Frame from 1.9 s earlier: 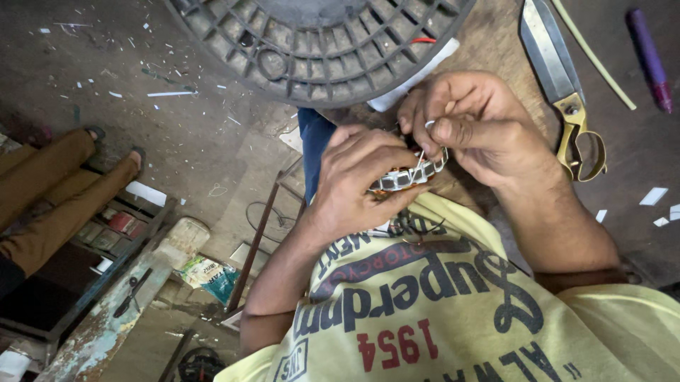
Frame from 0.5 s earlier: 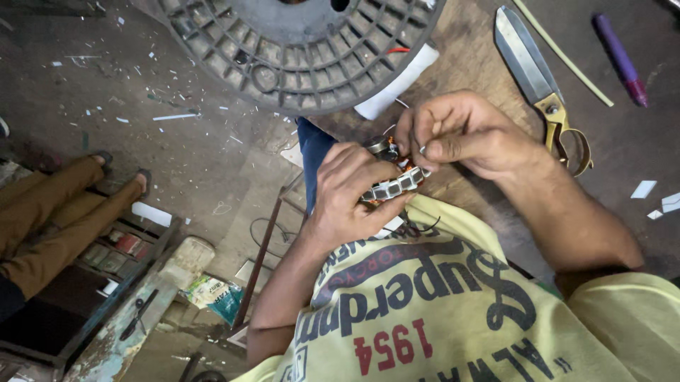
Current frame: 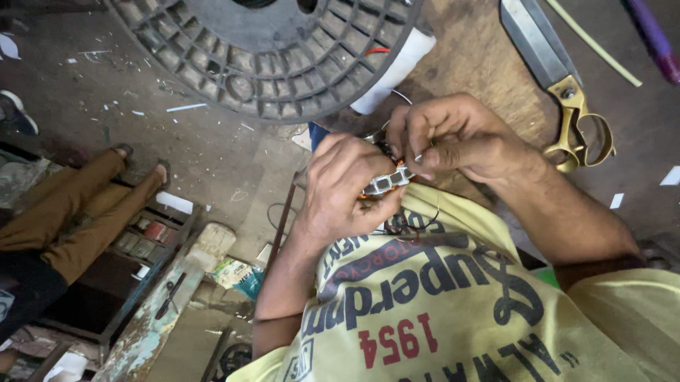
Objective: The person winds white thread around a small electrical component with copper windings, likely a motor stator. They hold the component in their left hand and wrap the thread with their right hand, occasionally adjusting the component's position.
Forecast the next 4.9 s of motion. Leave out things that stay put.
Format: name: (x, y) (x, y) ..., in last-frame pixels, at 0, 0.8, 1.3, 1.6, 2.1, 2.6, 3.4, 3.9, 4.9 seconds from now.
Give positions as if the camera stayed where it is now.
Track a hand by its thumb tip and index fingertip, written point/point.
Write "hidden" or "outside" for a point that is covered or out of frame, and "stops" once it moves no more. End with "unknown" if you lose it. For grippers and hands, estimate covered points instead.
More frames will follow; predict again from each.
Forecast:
small motor stator with copper windings: (385, 178) (384, 180) (393, 178) (393, 184) (394, 175) (386, 171) (390, 156) (361, 184) (136, 256)
spool of white thread: (395, 72) (395, 72) (395, 72) (395, 72) (395, 72) (395, 72) (395, 72) (411, 52) outside
strand of white thread: (418, 159) (421, 163) (402, 91) (399, 92) (399, 119) (399, 125) (424, 136) (401, 123) (382, 140)
left hand: (403, 185)/(388, 168) (400, 187)/(388, 173) (405, 193)/(394, 173) (404, 196)/(397, 171) (399, 202)/(390, 169) (386, 191)/(375, 161) (394, 168)/(386, 147) (370, 196)/(359, 182) (146, 253)/(105, 264)
right hand: (429, 160)/(427, 162) (431, 163)/(433, 164) (414, 152)/(421, 155) (405, 157)/(414, 165) (412, 217)/(415, 217) (412, 228)/(423, 218) (440, 158)/(440, 140) (440, 52)/(389, 27) outside

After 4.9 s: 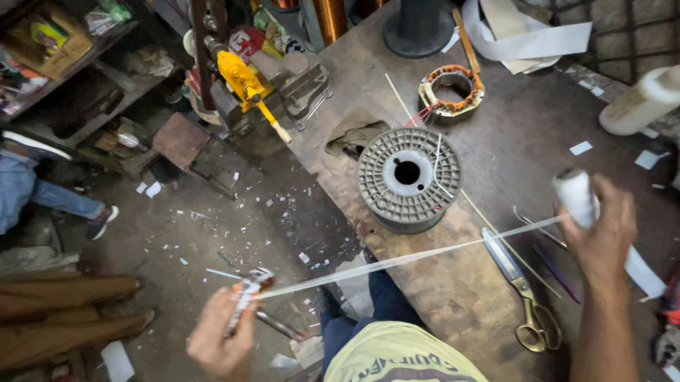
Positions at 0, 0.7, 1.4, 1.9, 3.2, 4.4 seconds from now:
small motor stator with copper windings: (250, 297) (407, 283) (385, 294) (399, 289) (396, 289) (397, 299)
spool of white thread: (575, 197) (483, 170) (483, 170) hidden hidden hidden
strand of white thread: (409, 258) (441, 216) (424, 259) (452, 256) (471, 249) (459, 262)
left hand: (252, 300)/(236, 292) (410, 293)/(401, 276) (390, 314)/(381, 300) (401, 306)/(392, 292) (391, 301)/(386, 287) (392, 319)/(389, 299)
right hand: (560, 204)/(597, 175) (451, 293)/(441, 248) (424, 331)/(425, 322) (444, 298)/(442, 322) (444, 285)/(439, 305) (452, 301)/(443, 317)

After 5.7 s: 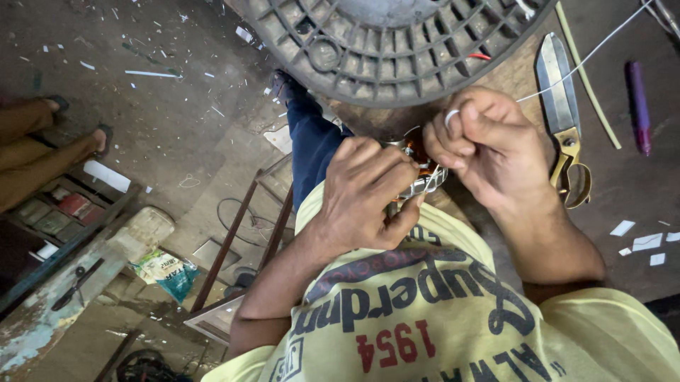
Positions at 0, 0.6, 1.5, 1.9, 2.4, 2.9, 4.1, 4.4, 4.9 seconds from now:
small motor stator with copper windings: (421, 175) (426, 181) (409, 176) (402, 166) (400, 177) (393, 180) (391, 184) (391, 183) (395, 175)
strand of white thread: (558, 81) (544, 89) (536, 90) (518, 86) (510, 99) (530, 89) (535, 94) (532, 85) (485, 127)
left hand: (418, 198)/(410, 181) (436, 205)/(414, 189) (419, 199)/(411, 174) (410, 194)/(404, 170) (408, 200)/(402, 175) (407, 202)/(395, 184) (400, 208)/(399, 189) (400, 207)/(396, 184) (400, 210)/(401, 183)
right hand: (475, 103)/(461, 142) (421, 116)/(432, 149) (489, 142)/(462, 166) (460, 136)/(441, 161) (455, 144)/(432, 173) (450, 149)/(432, 177) (421, 149)/(404, 166) (427, 170)/(421, 196) (428, 216)/(413, 221)

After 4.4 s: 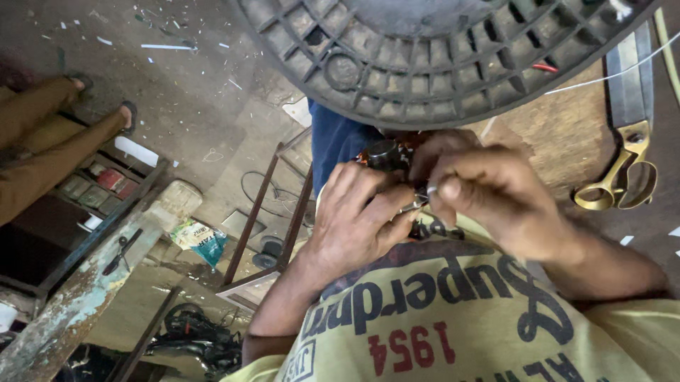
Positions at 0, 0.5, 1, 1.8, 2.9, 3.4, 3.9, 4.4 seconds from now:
small motor stator with copper windings: (405, 189) (410, 179) (415, 187) (421, 182) (411, 183) (429, 187) stops
strand of white thread: (584, 84) (518, 129) (530, 128) (537, 128) (570, 112) (583, 109) (583, 119) (589, 125)
left hand: (415, 213)/(409, 192) (414, 216)/(415, 191) (410, 226)/(403, 200) (412, 206)/(408, 185) (420, 200)/(403, 174) (425, 217)/(424, 179) (420, 212)/(419, 181) (418, 209)/(419, 183)
right hand: (445, 183)/(438, 209) (445, 230)/(429, 229) (436, 250)/(430, 243) (439, 244)/(434, 237) (510, 212)/(489, 211) (537, 211)/(513, 210) (538, 210)/(514, 216) (535, 204)/(511, 210)

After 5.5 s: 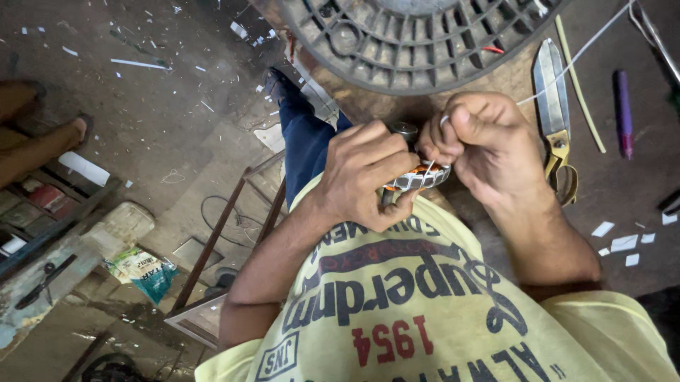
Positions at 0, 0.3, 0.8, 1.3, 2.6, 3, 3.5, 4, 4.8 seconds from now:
small motor stator with copper windings: (416, 174) (426, 173) (411, 161) (418, 156) (413, 148) (417, 151) (418, 150) (411, 143) (412, 142)
strand of white thread: (558, 76) (570, 73) (554, 86) (539, 86) (542, 88) (540, 90) (510, 97) (533, 108) (514, 102)
left hand: (408, 194)/(410, 167) (423, 197)/(419, 166) (420, 185)/(403, 159) (420, 183)/(419, 158) (422, 171)/(422, 150) (418, 176)/(421, 142) (414, 179)/(413, 147) (405, 164)/(410, 132) (411, 161)/(402, 140)
right hand: (463, 110)/(455, 150) (455, 111)/(453, 145) (474, 140)/(457, 158) (478, 130)/(455, 155) (459, 121)/(442, 151) (450, 162)/(433, 175) (435, 197)/(424, 202) (463, 219)/(450, 215) (447, 203)/(441, 214)

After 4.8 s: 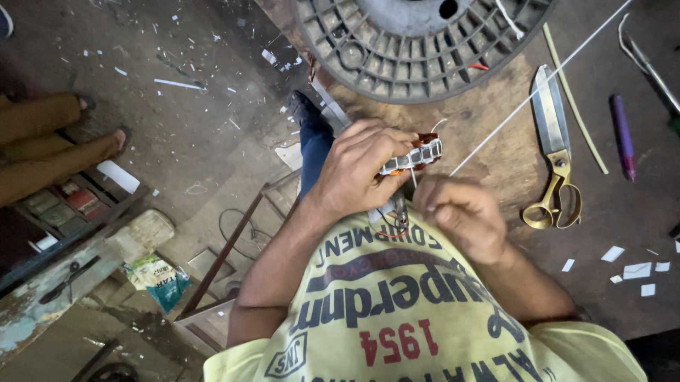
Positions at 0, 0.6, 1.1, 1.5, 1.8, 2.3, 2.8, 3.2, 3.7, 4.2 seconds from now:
small motor stator with copper windings: (412, 155) (413, 161) (411, 152) (415, 153) (417, 163) (427, 169) (419, 167) (416, 159) (410, 157) (417, 157)
strand of white thread: (505, 122) (532, 123) (513, 106) (511, 101) (529, 88) (545, 89) (540, 82) (513, 91) (454, 153) (512, 72)
left hand: (411, 173)/(402, 151) (411, 181)/(407, 155) (411, 172)/(407, 137) (409, 175)/(408, 145) (419, 184)/(419, 159) (423, 190)/(426, 166) (422, 190)/(415, 166) (418, 184)/(418, 158) (415, 180)/(405, 155) (418, 185)/(415, 159)
right hand: (440, 211)/(436, 224) (482, 174)/(469, 186) (469, 175)/(451, 188) (468, 186)/(453, 199) (475, 132)/(464, 160) (466, 112)/(460, 142) (460, 129)/(452, 150) (472, 143)/(451, 165) (473, 151)/(451, 172) (465, 134)/(452, 160)

